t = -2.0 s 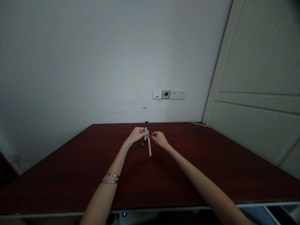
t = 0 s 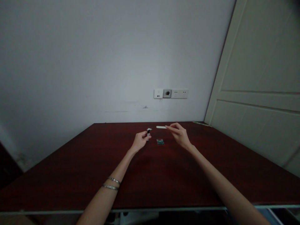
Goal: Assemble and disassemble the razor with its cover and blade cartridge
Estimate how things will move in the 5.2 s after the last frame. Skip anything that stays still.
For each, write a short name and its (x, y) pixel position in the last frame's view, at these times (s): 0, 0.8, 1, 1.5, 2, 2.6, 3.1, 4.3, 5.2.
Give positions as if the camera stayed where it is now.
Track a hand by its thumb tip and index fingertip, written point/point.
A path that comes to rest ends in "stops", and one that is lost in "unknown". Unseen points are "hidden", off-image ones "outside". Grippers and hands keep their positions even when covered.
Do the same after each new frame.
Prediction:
white toothbrush: (170, 128) (165, 132) (166, 130) (161, 132) (164, 130) (167, 130) (162, 131) (162, 132) (155, 145)
right hand: (170, 130)/(164, 126) (166, 133)/(160, 129) (166, 132)/(161, 128) (164, 133)/(158, 130) (167, 132)/(160, 128) (168, 132)/(161, 127) (165, 133)/(158, 128) (165, 134)/(159, 128) (155, 140)/(154, 132)

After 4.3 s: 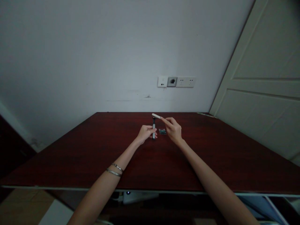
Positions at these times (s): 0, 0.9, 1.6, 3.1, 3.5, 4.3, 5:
white toothbrush: (165, 121) (157, 134) (157, 134) (158, 133) (154, 138) (160, 139) (166, 138)
right hand: (168, 124)/(162, 118) (157, 129)/(157, 122) (157, 128)/(158, 121) (157, 131)/(156, 123) (155, 134)/(154, 127) (163, 139)/(160, 130) (163, 142)/(161, 133)

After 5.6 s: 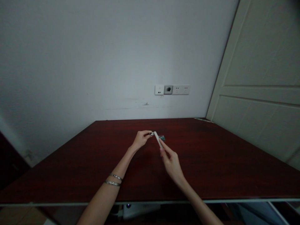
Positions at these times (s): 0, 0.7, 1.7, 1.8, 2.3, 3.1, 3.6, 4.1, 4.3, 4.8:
grey and black razor handle: (150, 134) (149, 135) (149, 134) (149, 135) (149, 132) (150, 133) (149, 131) (147, 131) (146, 130) (146, 128)
white toothbrush: (161, 148) (159, 130) (163, 130) (163, 130) (165, 129) (158, 134) (162, 130) (160, 131) (163, 129) (162, 128)
left hand: (152, 135)/(153, 133) (152, 136)/(152, 139) (153, 134)/(152, 138) (153, 135)/(152, 138) (151, 132)/(154, 133) (151, 133)/(152, 135) (149, 132)/(150, 134) (150, 133)/(150, 131) (149, 132)/(149, 130) (148, 130)/(149, 129)
right hand: (161, 150)/(159, 140) (158, 131)/(154, 125) (161, 131)/(157, 126) (162, 131)/(158, 125) (163, 128)/(160, 123) (159, 133)/(154, 127) (161, 131)/(157, 124) (161, 132)/(157, 125) (162, 131)/(158, 124) (162, 128)/(159, 128)

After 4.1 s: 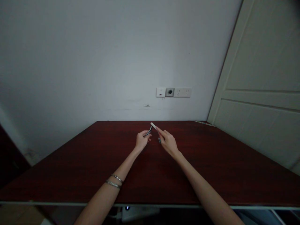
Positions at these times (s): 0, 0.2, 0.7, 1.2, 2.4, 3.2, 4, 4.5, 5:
white toothbrush: (160, 133) (164, 131) (163, 130) (157, 135) (158, 134) (165, 134) (160, 150) stops
left hand: (151, 135)/(151, 133) (150, 134)/(150, 131) (149, 132)/(150, 130) (150, 132)/(150, 131) (154, 133)/(153, 136) (149, 128)/(149, 130) (151, 132)/(152, 133) stops
right hand: (161, 133)/(158, 126) (162, 133)/(159, 126) (163, 130)/(160, 130) (158, 134)/(154, 135) (158, 132)/(156, 131) (164, 134)/(162, 131) (160, 150)/(154, 150) (164, 136)/(160, 136) (163, 139)/(162, 140)

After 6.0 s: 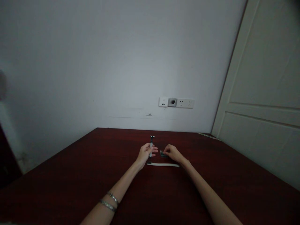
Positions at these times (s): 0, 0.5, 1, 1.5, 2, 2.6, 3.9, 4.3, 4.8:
green and black blade cartridge: (163, 152) (163, 148) (159, 148) (157, 148) (155, 144) (155, 143) (157, 136) stops
left hand: (155, 146)/(154, 146) (154, 146)/(154, 145) (155, 146)/(155, 146) (156, 146)/(155, 148) (153, 142)/(151, 146) (153, 142)/(152, 146) (158, 152)/(155, 151) (157, 149)/(154, 150) (157, 149)/(154, 150)
right hand: (164, 152)/(164, 153) (164, 148)/(163, 149) (160, 148)/(160, 149) (158, 148)/(158, 149) (159, 148)/(156, 144) (160, 147)/(155, 143) (160, 136)/(158, 136) (158, 135)/(156, 135) (157, 136)/(156, 137)

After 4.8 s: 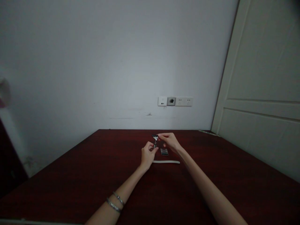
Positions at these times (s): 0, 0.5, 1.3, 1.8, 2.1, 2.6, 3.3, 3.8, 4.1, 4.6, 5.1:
green and black blade cartridge: (156, 135) (156, 136) (156, 135) (156, 136) (156, 136) (155, 135) (154, 134) (150, 131) (150, 132) (153, 138) hidden
left hand: (158, 148)/(155, 149) (158, 148)/(155, 149) (158, 148)/(155, 148) (159, 148)/(156, 148) (159, 147)/(156, 148) (158, 147)/(155, 148) (157, 146)/(154, 146) (152, 139)/(154, 141) (152, 140)/(154, 143) (149, 144)/(149, 142) (148, 155)/(149, 147)
right hand: (158, 136)/(156, 136) (158, 136)/(156, 136) (158, 136)/(156, 136) (158, 136)/(156, 137) (158, 136)/(156, 137) (159, 136)/(156, 138) (160, 135)/(158, 133) (155, 144)/(154, 148) (151, 149)/(153, 153) (154, 150)/(156, 153) unknown

